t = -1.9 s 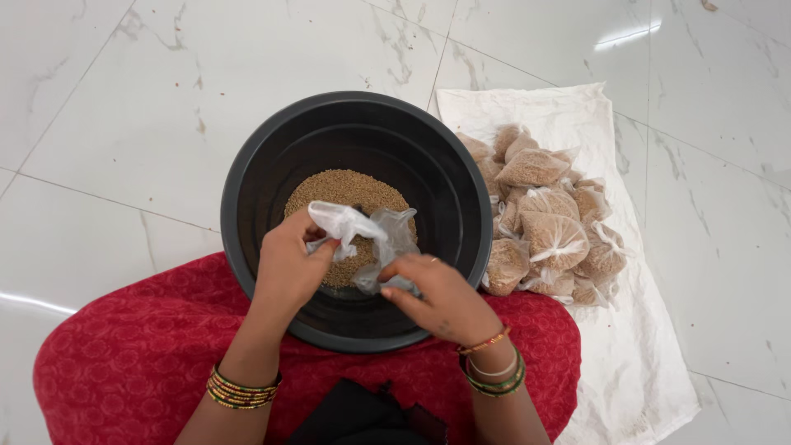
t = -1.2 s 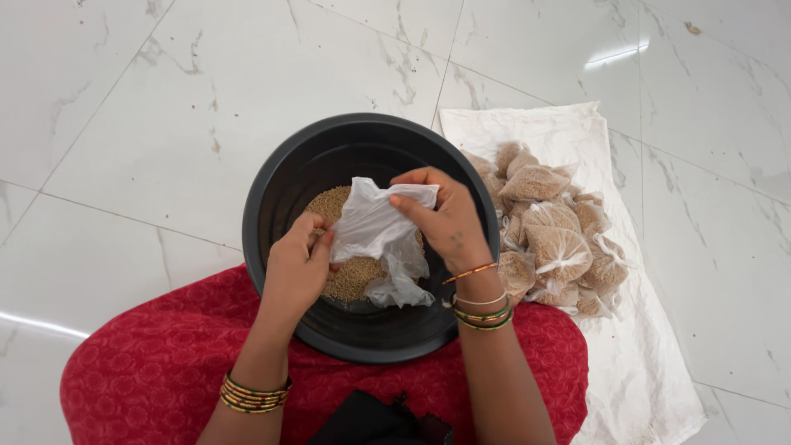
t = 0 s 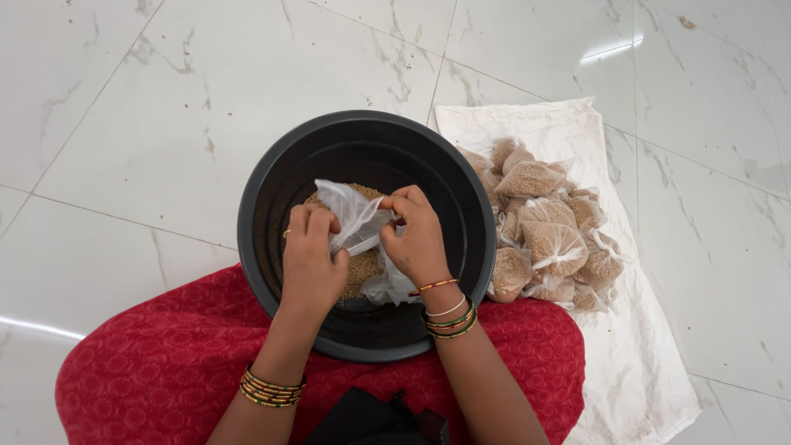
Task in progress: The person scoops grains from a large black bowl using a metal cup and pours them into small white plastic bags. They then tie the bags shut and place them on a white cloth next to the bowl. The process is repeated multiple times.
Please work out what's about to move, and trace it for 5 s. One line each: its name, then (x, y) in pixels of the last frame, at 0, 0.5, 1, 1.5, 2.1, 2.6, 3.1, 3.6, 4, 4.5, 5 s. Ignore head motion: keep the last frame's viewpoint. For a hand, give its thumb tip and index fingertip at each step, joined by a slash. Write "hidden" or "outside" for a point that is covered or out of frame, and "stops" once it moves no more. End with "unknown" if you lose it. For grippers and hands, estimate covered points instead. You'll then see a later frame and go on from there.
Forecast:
small white plastic bag: (353, 216) (346, 209) (319, 195) (316, 196) (332, 209) (343, 228) (323, 221) (333, 222) (317, 210) (316, 210) (330, 221)
small metal cup: hidden hidden hidden (345, 289) (359, 247) (377, 194) (371, 196) (365, 198) (362, 270) (355, 196) (372, 181)
left hand: (336, 249)/(333, 228) (326, 230)/(335, 212) (312, 224)/(308, 202) (307, 228)/(304, 205) (313, 232)/(317, 216) (322, 248)/(325, 230) (325, 240)/(317, 206) (314, 239)/(311, 203) (303, 233)/(293, 195) (300, 232)/(291, 193) (315, 236)/(307, 198)
right hand: (388, 222)/(379, 204) (393, 201)/(391, 187) (371, 239)/(369, 236) (335, 276)/(337, 268) (327, 220)/(329, 209) (373, 216)/(389, 209) (348, 233)/(326, 217) (358, 215)/(367, 177) (339, 258)/(357, 254) (342, 208)/(348, 198) (367, 203)/(382, 192)

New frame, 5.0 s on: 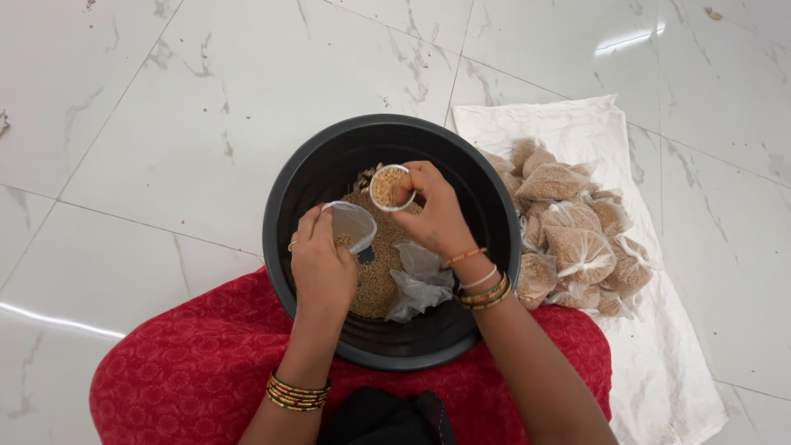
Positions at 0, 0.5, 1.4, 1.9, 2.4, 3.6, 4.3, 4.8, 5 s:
small white plastic bag: (349, 229) (341, 230) (352, 229) (362, 231) (388, 249) (382, 238) (376, 245) stops
small metal cup: (392, 188) (349, 221) (404, 274) stops
left hand: (334, 245)/(326, 206) (337, 246)/(334, 211) (334, 249)/(331, 210) (335, 246)/(340, 221) (384, 258)/(371, 244) (369, 241)/(357, 242) (345, 223)/(331, 228) (342, 226)/(332, 224) (331, 217)/(332, 215)
right hand: (386, 210)/(401, 199) (363, 238)/(340, 219) (396, 244)/(395, 224) (384, 239)/(373, 229) (394, 234)/(400, 236) (390, 212)/(399, 221) (390, 213)/(398, 222) (386, 222)/(396, 224) (395, 213)/(398, 213)

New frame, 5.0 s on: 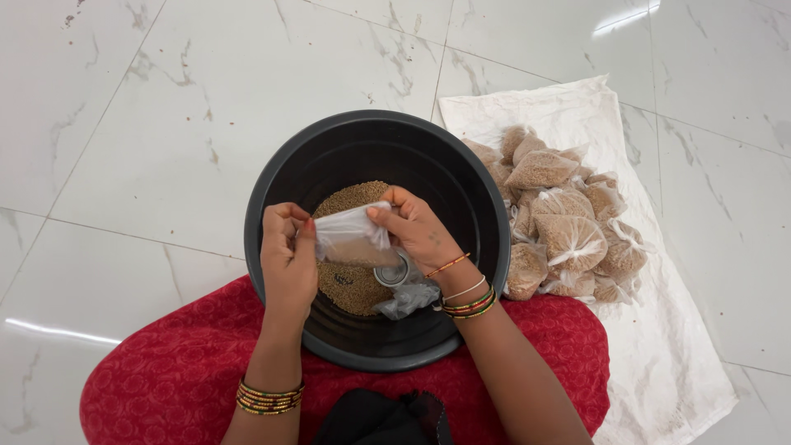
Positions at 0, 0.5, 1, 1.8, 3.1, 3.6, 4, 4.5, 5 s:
small white plastic bag: (355, 239) (377, 253) (365, 258) (385, 270) (377, 278) (387, 284) (383, 288) (384, 275) (377, 267)
left hand: (308, 218)/(309, 216) (339, 243)/(342, 215) (328, 238)/(342, 235) (382, 271)/(378, 272) (369, 258)/(372, 255) (378, 275)/(372, 258) (380, 264)/(385, 257) (385, 263)/(382, 257) (366, 244)/(361, 241)
right hand: (373, 210)/(377, 211) (392, 217)/(395, 212) (420, 249)/(393, 231) (402, 241)/(400, 247) (380, 273)/(386, 261) (393, 269)/(392, 269) (406, 262)/(388, 261) (399, 260)/(387, 261) (396, 258)/(398, 267)

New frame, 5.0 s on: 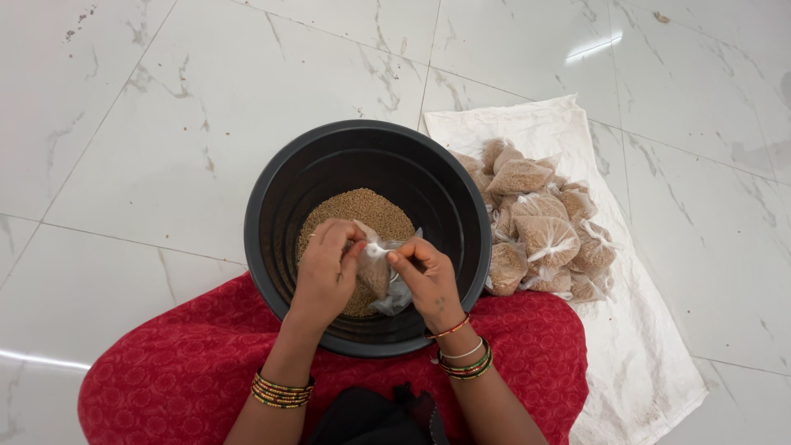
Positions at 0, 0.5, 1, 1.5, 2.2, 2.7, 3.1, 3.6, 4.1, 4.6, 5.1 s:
small white plastic bag: (373, 261) (384, 254) (558, 229) (543, 220) stops
left hand: (362, 242)/(358, 239) (367, 249)/(364, 246) (375, 258)/(371, 251) (370, 255)/(365, 249) (374, 268)/(368, 261) (372, 268)/(367, 261) (375, 266)/(368, 258) (390, 284)/(381, 255) (404, 288)/(391, 255) (386, 272)/(380, 265) (384, 274)/(376, 267)
right hand: (390, 257)/(392, 265) (413, 243)/(404, 250) (575, 229)/(574, 229) (546, 232)/(557, 217) (429, 255)/(430, 242) (407, 315)/(403, 308) (397, 290)/(404, 284) (411, 262)/(416, 258) (406, 256)/(411, 256) (396, 263)/(401, 261) (395, 266)/(397, 258)

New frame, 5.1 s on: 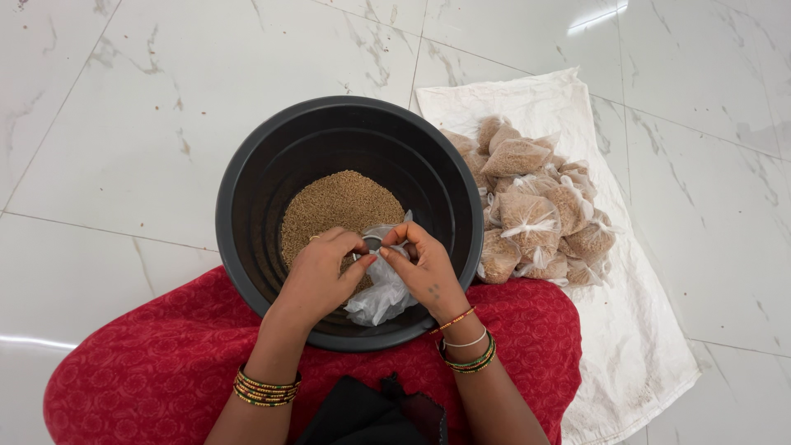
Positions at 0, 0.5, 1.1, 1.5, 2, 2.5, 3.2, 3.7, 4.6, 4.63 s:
small white plastic bag: (381, 292) (380, 293) (376, 295) (381, 295) (362, 284) (393, 288) (323, 234) (312, 231) (298, 233) (298, 234)
left hand: (371, 261)/(363, 254) (378, 274)/(367, 259) (375, 270)/(364, 257) (387, 282)/(377, 251) (353, 238)/(347, 242) (372, 255)/(355, 281) (298, 218)/(292, 198) (288, 218)/(281, 196) (275, 219)/(266, 200) (273, 219)/(265, 200)
right hand: (384, 253)/(386, 244) (381, 256)/(383, 248) (378, 258)/(378, 252) (386, 254)/(386, 246) (383, 294)/(375, 250) (441, 243)/(428, 249) (406, 237)/(380, 240) (371, 244)/(363, 240) (301, 226)/(304, 213) (300, 227)/(303, 215)

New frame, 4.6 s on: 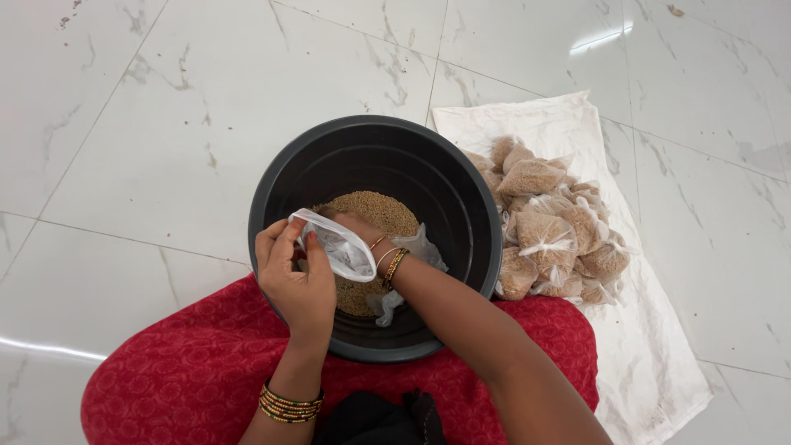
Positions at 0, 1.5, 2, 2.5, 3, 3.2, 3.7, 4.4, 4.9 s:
small white plastic bag: (337, 247) (368, 246) (333, 230) (331, 233) (326, 233) (324, 234) (329, 235) (351, 239) (354, 247)
small metal cup: hidden (380, 257) (378, 239) hidden hidden hidden (335, 193) (358, 195) (370, 223)
left hand: (311, 232)/(304, 214) (361, 260)/(368, 219) (318, 247)/(301, 205) (316, 241)/(295, 203) (311, 241)/(291, 203) (311, 242)/(291, 204) (315, 242)/(298, 204) (337, 246)/(331, 210) (341, 250)/(336, 213)
right hand: (323, 238)/(325, 226) (392, 262)/(371, 236) (372, 250)/(376, 231) (376, 308)/(385, 294) (330, 271)/(333, 252) (337, 250)/(340, 236) (335, 213)/(339, 204) (359, 220)/(369, 207) (372, 246)/(385, 233)

